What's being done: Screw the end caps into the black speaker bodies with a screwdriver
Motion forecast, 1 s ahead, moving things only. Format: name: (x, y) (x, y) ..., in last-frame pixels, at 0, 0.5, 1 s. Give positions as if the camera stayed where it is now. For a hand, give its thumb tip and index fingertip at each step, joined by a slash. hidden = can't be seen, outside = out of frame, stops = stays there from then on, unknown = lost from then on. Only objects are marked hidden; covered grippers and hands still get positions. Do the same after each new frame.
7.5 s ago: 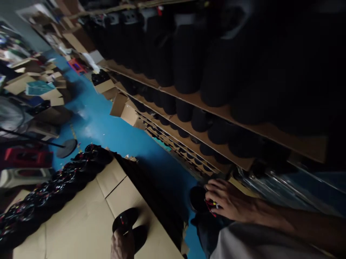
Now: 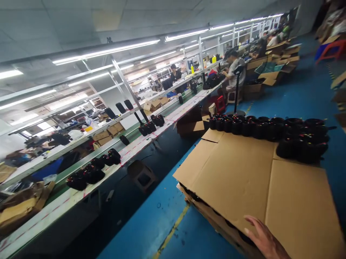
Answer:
right hand: (247, 227)/(244, 219) (162, 172)/(163, 173) (125, 156)/(123, 153)

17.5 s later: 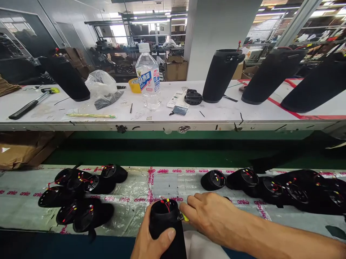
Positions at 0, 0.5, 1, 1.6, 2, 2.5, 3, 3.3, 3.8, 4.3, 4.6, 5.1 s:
black speaker body: (167, 229) (168, 229) (170, 229) (171, 239) (168, 237) (168, 239) (166, 240) stops
yellow and black utility knife: (185, 217) (184, 216) (179, 199) (185, 209) (183, 203) (185, 213) (185, 209) (187, 214) (186, 219) (200, 217) (209, 216) (223, 214)
left hand: (171, 223)/(164, 202) (173, 224)/(165, 203) (154, 227)/(160, 198) (158, 205)/(166, 201) (156, 222)/(173, 221) (158, 225)/(158, 205) (161, 228)/(161, 203) (164, 225)/(161, 202) (169, 226)/(161, 204) (169, 230)/(158, 208) (171, 231)/(154, 207) (170, 230)/(153, 207)
right hand: (193, 214)/(188, 217) (190, 216)/(188, 216) (172, 208)/(168, 198) (171, 203)/(170, 196) (171, 193)/(171, 188) (170, 204)/(172, 194) (176, 195)/(173, 192) (187, 215)/(184, 211) (190, 216)/(190, 218) (200, 218)/(191, 221) (202, 220)/(193, 222) (203, 224)/(194, 226)

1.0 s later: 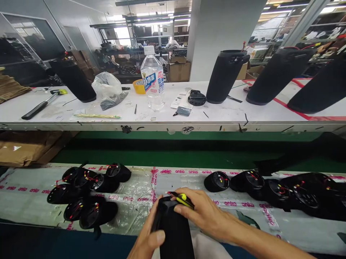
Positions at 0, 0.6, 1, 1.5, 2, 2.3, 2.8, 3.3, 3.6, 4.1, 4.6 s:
black speaker body: (174, 229) (175, 239) (172, 238) (172, 239) (170, 239) (170, 237) (171, 238) (170, 239) (170, 240) (170, 238) (168, 237)
yellow and black utility knife: (183, 199) (188, 210) (187, 204) (189, 213) (189, 210) (192, 215) (190, 220) (204, 218) (213, 217) (228, 216) (194, 210)
left hand: (158, 226)/(164, 198) (162, 205)/(170, 201) (159, 222)/(177, 222) (162, 225)/(162, 205) (165, 228)/(165, 203) (168, 225)/(165, 202) (173, 226)/(165, 204) (173, 230)/(162, 208) (175, 231)/(158, 207) (174, 230)/(157, 207) (164, 225)/(157, 202)
right hand: (176, 208)/(172, 199) (175, 203)/(174, 197) (175, 193)/(175, 188) (174, 205)/(175, 194) (180, 196)/(177, 193) (191, 216)/(188, 212) (194, 216)/(194, 219) (205, 219)/(195, 222) (206, 222)/(197, 223) (207, 225)/(198, 227) (187, 212)/(191, 210)

